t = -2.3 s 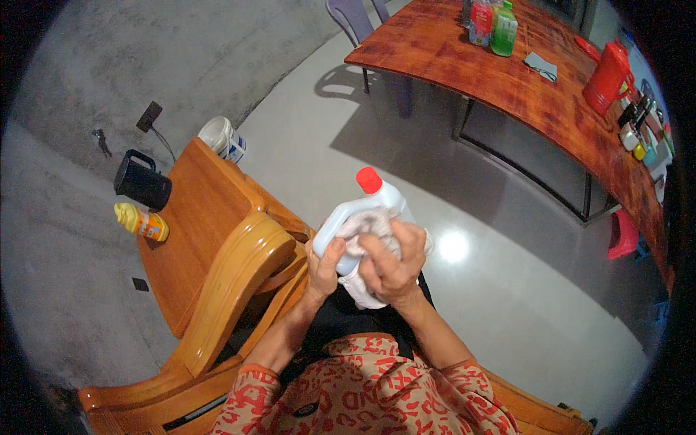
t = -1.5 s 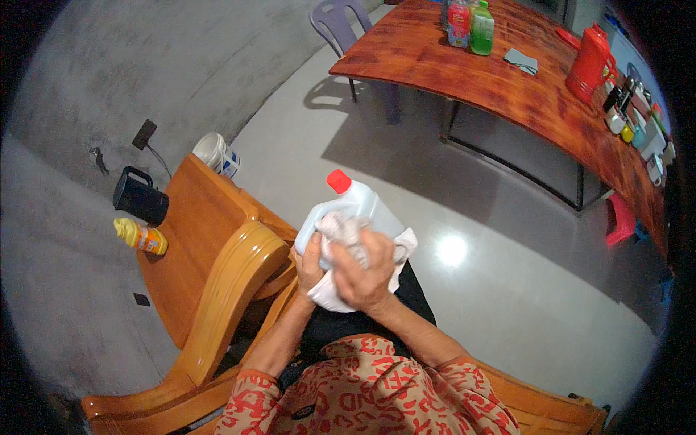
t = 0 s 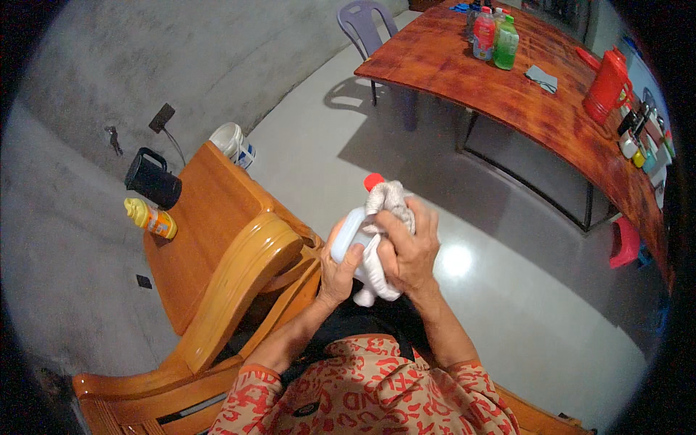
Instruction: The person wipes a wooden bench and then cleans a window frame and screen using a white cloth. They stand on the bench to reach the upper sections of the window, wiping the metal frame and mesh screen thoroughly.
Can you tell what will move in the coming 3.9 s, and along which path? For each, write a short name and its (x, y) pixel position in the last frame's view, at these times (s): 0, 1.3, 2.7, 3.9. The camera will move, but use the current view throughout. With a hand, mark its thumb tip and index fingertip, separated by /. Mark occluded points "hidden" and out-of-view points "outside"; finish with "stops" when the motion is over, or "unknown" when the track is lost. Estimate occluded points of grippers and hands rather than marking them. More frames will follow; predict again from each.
white plastic jug with red cap: (364, 228) (382, 240) (264, 212) (157, 256)
white cloth: (383, 234) (414, 234) (414, 265) (389, 252)
left hand: (360, 246)/(354, 215) (390, 266)/(373, 223) (268, 187)/(280, 172) (160, 243)/(157, 254)
right hand: (383, 240)/(382, 218) (397, 269)/(412, 229) (422, 250)/(422, 228) (390, 243)/(388, 226)

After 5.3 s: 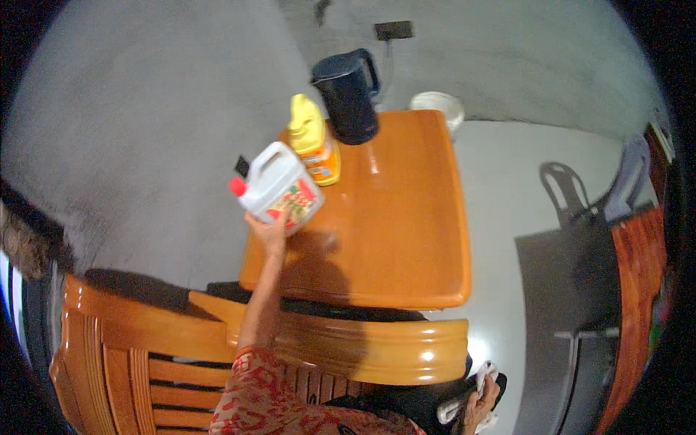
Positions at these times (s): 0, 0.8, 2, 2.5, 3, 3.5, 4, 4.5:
white plastic jug with red cap: (282, 191) (266, 210) stops
white cloth: (470, 397) (473, 426) (620, 331) (606, 400) (597, 415) (609, 388) hidden (602, 385)
left hand: (284, 210)/(254, 204) (376, 219)/(377, 216) (501, 351)/(500, 337) (548, 370)/(552, 360) (582, 396)/(588, 390) (607, 375)/(623, 358) (597, 368)/(615, 358) (611, 370)/(615, 354)
right hand: (478, 393)/(487, 378) (461, 423)/(482, 415) (617, 327)/(627, 315) (604, 398)/(616, 390) (597, 409)/(608, 402) (608, 384)/(616, 375) unknown

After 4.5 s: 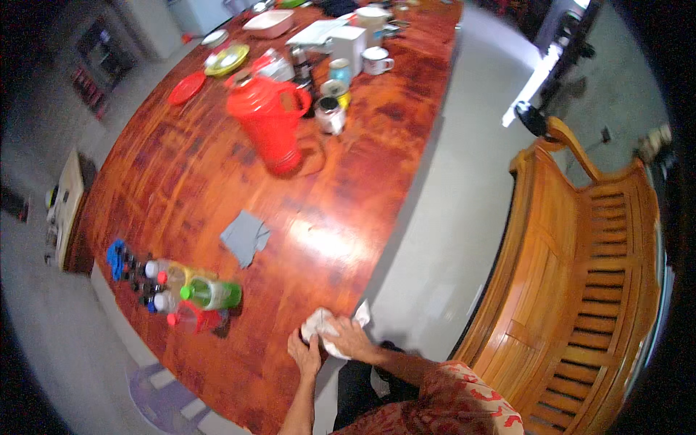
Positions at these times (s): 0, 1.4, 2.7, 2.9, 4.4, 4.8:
white cloth: (332, 328) (510, 401) (561, 420) (566, 407) hidden hidden
left hand: (316, 335)/(296, 328) (518, 387)/(514, 384) (571, 412)/(561, 422) (575, 402)/(566, 411) (627, 350)/(632, 347) (619, 364)/(630, 355)
right hand: (333, 338)/(318, 330) (510, 413)/(530, 403) (555, 420)/(566, 417) (560, 408)/(570, 406) unknown

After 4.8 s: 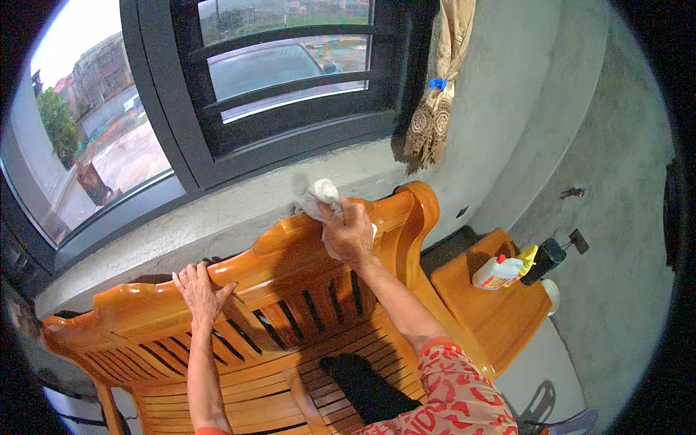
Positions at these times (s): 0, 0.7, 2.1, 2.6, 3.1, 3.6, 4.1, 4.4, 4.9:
white cloth: (328, 207) (329, 210) (386, 217) (386, 230) (350, 245) (387, 202) (417, 200) (408, 205) (382, 220)
left hand: (232, 284)/(206, 265) (233, 284)/(204, 270) (231, 284)/(203, 267) (232, 284)/(204, 267) (232, 282)/(203, 264) (233, 284)/(205, 268) (240, 293)/(207, 283) (236, 291)/(213, 288) (239, 309)/(217, 286)
right hand: (331, 220)/(330, 201) (335, 217)/(336, 199) (377, 221)/(395, 208) (378, 239)/(388, 235) (340, 247)/(339, 240) (386, 217)/(393, 205) (418, 190)/(426, 197) (405, 201)/(419, 193) (383, 222)/(386, 216)

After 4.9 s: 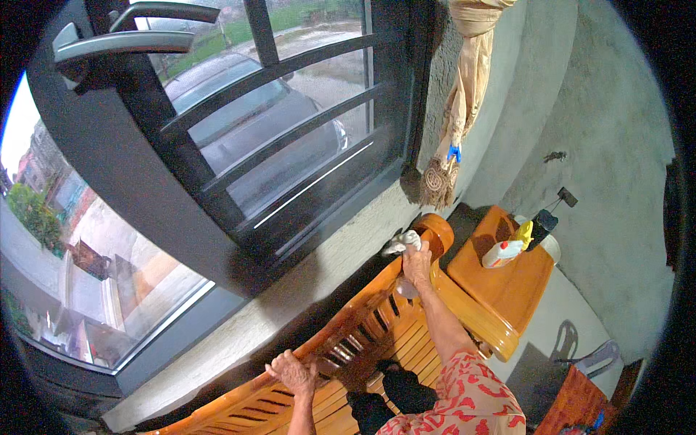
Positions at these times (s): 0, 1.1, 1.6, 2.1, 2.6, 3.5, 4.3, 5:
white cloth: (406, 252) (229, 324) (101, 128) (191, 228) (141, 163) (130, 110) (656, 237) hidden
dark-framed mesh window screen: (277, 125) (277, 125) (277, 125) (277, 125) (277, 125) (304, 10) (551, 92) (555, 74)
left hand: (313, 362)/(289, 353) (232, 331)/(250, 304) (154, 278)/(142, 268) (100, 203)/(88, 182) (90, 163)/(62, 125) (114, 144)/(81, 123) (110, 146)/(73, 132) (521, 340)/(526, 301)
right hand: (407, 255)/(408, 248) (253, 356)/(226, 331) (109, 157)/(82, 124) (198, 242)/(178, 226) (146, 191)/(116, 167) (134, 99)/(134, 24) (662, 172)/(650, 131) unknown

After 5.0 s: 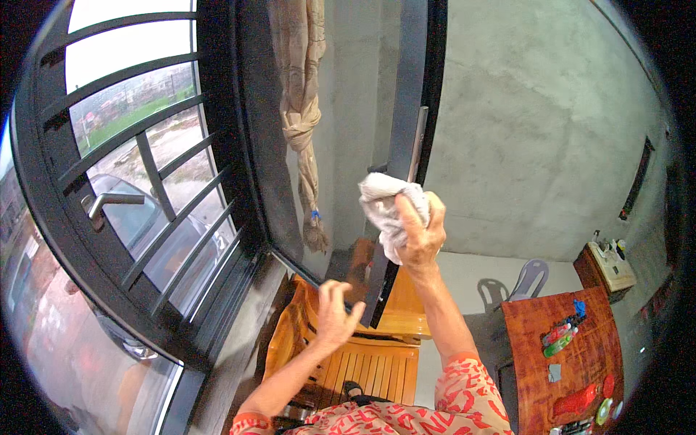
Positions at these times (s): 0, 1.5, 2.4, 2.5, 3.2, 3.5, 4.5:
white cloth: (389, 210) (438, 155) (420, 182) (419, 186) (394, 241) (442, 147) (434, 150)
dark-framed mesh window screen: (337, 147) (350, 113) (344, 127) stops
left hand: (361, 305)/(347, 286) (419, 241)/(412, 224) (358, 292)/(354, 282) (358, 293)/(354, 283) (378, 240)/(384, 235) (376, 239)/(376, 236) (358, 268)/(357, 268)
right hand: (395, 216)/(402, 197) (435, 161)/(442, 146) (422, 189)/(422, 169) (421, 193)/(420, 174) (383, 251)/(397, 229) (431, 162)/(444, 141) (422, 162)/(439, 150)

